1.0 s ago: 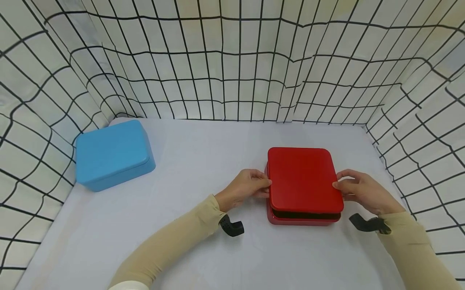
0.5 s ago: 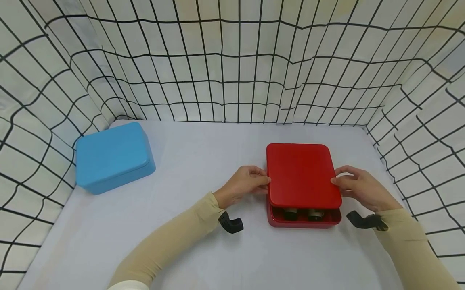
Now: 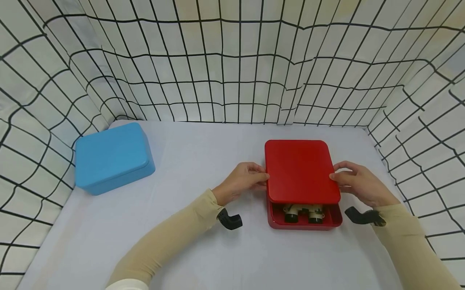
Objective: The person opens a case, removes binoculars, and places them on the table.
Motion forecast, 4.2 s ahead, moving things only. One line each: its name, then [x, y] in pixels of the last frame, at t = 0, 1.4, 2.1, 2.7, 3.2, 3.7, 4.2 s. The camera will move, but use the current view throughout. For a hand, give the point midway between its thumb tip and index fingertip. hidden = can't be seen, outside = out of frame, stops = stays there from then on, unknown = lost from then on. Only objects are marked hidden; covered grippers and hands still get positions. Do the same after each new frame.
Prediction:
red square lid: [301, 171] [296, 152] [295, 143] [294, 136] [293, 135] [292, 138] [291, 142]
left hand: [258, 175] [255, 157] [256, 147] [257, 140] [257, 140] [256, 142] [255, 146]
right hand: [319, 172] [314, 154] [311, 144] [310, 137] [308, 136] [306, 141] [304, 146]

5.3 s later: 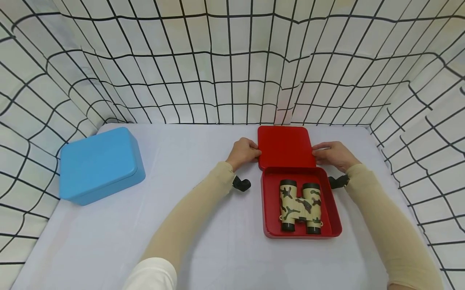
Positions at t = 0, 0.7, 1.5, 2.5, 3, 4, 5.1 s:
left hand: [251, 151] [250, 152] [250, 162] [258, 177] [261, 178] [257, 178] [256, 179]
right hand: [302, 150] [309, 149] [308, 153] [299, 178] [295, 189] [293, 195] [288, 209]

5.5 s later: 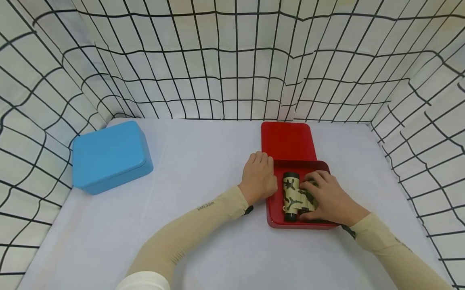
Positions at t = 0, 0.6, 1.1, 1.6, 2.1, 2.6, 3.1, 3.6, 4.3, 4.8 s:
camouflage binoculars: [303, 198] [302, 198] [302, 198] [303, 198] [302, 198] [302, 197] [304, 195] [305, 195] [308, 193] [309, 191]

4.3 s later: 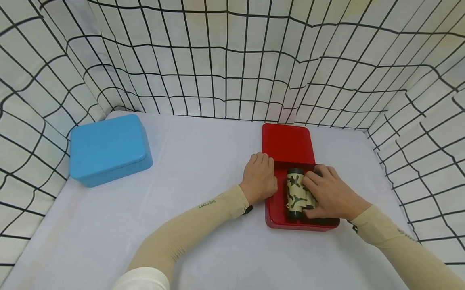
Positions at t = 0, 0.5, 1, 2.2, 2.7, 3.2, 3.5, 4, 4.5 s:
camouflage binoculars: [307, 194] [309, 193] [312, 191] [323, 187] [328, 184] [331, 183] [335, 182] [340, 181] [344, 180]
right hand: [294, 198] [296, 196] [299, 195] [310, 190] [315, 188] [319, 187] [322, 186] [327, 185] [330, 185]

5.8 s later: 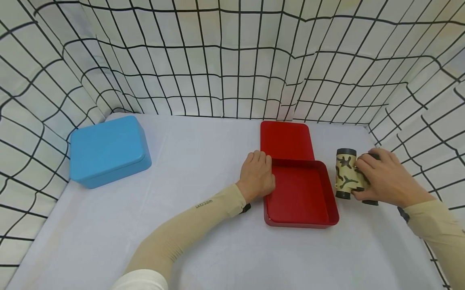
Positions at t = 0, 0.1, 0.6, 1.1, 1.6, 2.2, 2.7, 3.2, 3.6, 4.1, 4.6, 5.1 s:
camouflage binoculars: [357, 175] [358, 175] [358, 176] [355, 178] [354, 184] [355, 185] [352, 187] [351, 187] [350, 188] [350, 189] [340, 197] [340, 197]
left hand: [258, 169] [258, 169] [258, 169] [258, 170] [257, 170] [258, 170] [257, 170] [257, 170] [258, 170] [259, 170] [262, 171] [251, 164]
right hand: [345, 181] [347, 181] [346, 182] [343, 185] [340, 189] [341, 190] [340, 192] [340, 192] [339, 192] [340, 191] [343, 189] [340, 174]

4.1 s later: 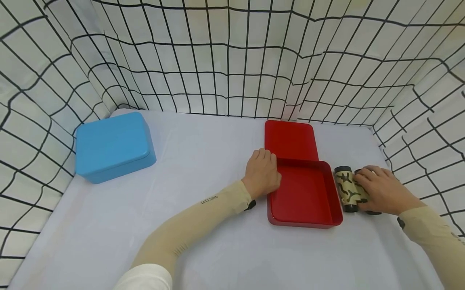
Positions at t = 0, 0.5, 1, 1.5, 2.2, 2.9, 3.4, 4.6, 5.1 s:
camouflage binoculars: [358, 189] [349, 195] stops
left hand: [263, 169] [267, 170] [256, 163] [235, 152] [200, 136] [159, 132] [142, 134] [117, 137] [106, 140]
right hand: [344, 191] [347, 190] [345, 175] [335, 156] [306, 139] [281, 128] [265, 126] [230, 123] [214, 125]

